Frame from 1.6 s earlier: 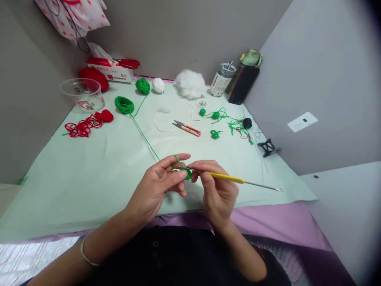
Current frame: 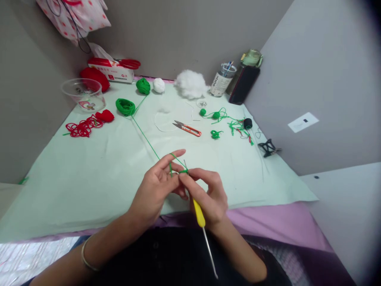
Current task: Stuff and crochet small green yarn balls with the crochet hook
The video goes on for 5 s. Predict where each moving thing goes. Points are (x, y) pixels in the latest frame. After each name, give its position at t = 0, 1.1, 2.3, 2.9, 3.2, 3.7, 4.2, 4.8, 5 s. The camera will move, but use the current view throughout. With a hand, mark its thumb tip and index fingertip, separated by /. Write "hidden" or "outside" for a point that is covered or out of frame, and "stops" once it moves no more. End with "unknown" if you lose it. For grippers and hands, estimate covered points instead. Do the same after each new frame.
yellow-handled crochet hook: (199, 214) (227, 167) (213, 193) (226, 172) (220, 164) (222, 164) (236, 184) (231, 171) (228, 179)
left hand: (189, 173)/(186, 152) (189, 169)/(191, 157) (192, 170)/(191, 155) (188, 169)/(191, 154) (186, 172)/(192, 158) (187, 171)/(190, 159) (186, 172)/(187, 159) (188, 169)/(190, 156) (192, 171)/(191, 156)
right hand: (189, 184)/(180, 177) (207, 164)/(197, 164) (193, 177)/(187, 169) (205, 168)/(197, 166) (212, 163)/(204, 166) (210, 162)/(202, 165) (208, 177)/(196, 175) (210, 168)/(200, 167) (198, 173)/(189, 167)

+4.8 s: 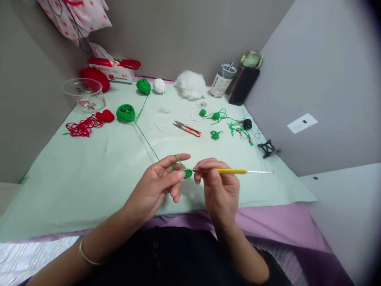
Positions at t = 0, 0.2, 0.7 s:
yellow-handled crochet hook: (231, 171) (228, 180) (220, 172)
right hand: (210, 168)/(200, 168) (198, 173)/(189, 167) (202, 167)/(195, 165)

